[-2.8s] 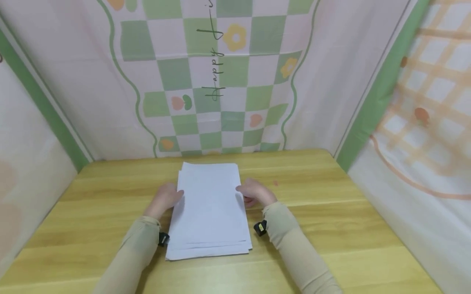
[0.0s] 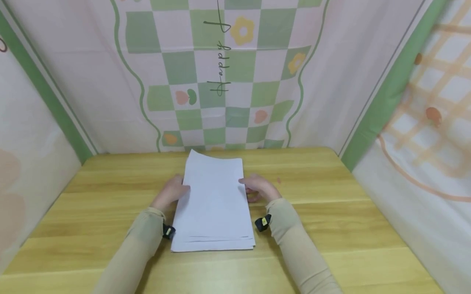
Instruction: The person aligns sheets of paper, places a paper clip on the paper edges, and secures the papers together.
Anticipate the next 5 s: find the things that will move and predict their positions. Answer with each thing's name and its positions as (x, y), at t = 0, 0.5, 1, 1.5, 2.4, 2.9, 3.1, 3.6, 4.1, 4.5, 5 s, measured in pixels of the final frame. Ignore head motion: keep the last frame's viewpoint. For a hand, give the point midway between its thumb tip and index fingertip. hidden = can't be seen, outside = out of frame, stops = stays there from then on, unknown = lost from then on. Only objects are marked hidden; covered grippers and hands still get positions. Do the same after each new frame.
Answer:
stack of white paper sheets: (213, 200) (214, 201) (215, 201) (215, 201) (214, 194) (213, 187) (213, 183) (214, 177) (213, 173) (213, 169) (212, 164)
left hand: (195, 184) (197, 190) (196, 190) (196, 188) (193, 182) (191, 175) (191, 173) (192, 168) (192, 165) (191, 160) (191, 158)
right hand: (252, 184) (252, 181) (250, 184) (250, 189) (253, 184) (253, 174) (253, 171) (253, 163) (252, 161) (251, 159) (252, 155)

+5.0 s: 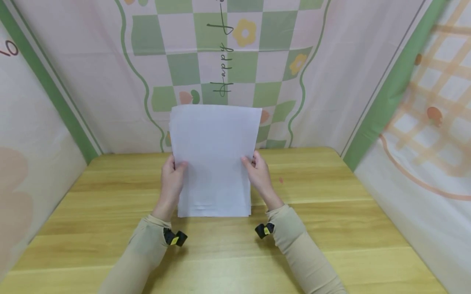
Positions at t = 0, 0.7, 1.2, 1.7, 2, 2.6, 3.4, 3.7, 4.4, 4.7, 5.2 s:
stack of white paper sheets: (215, 163) (215, 158) (214, 155) stops

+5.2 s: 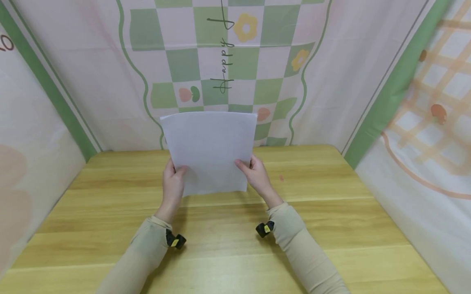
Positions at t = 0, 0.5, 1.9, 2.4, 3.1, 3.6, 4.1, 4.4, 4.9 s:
left hand: (193, 160) (192, 159) (198, 170) (199, 171) (198, 171) (199, 168) (198, 166) stops
right hand: (246, 156) (245, 155) (246, 171) (246, 176) (246, 175) (246, 173) (244, 169) (243, 166) (243, 163)

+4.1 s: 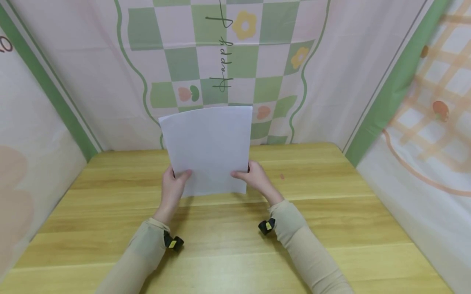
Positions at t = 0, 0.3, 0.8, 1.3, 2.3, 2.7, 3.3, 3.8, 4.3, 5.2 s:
left hand: (198, 166) (197, 165) (197, 164) (196, 163) (192, 156) (191, 156) (190, 155) (188, 151) stops
right hand: (244, 168) (243, 165) (243, 162) (242, 160) (243, 154) (243, 154) (243, 152) (243, 149) (243, 148) (243, 145)

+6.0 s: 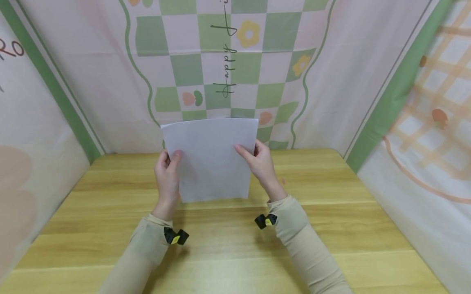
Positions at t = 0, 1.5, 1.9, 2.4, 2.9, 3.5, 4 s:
left hand: (189, 149) (186, 145) (185, 144) (185, 143) (184, 140) stops
right hand: (247, 144) (250, 138) (249, 137) (250, 135) (251, 133) stops

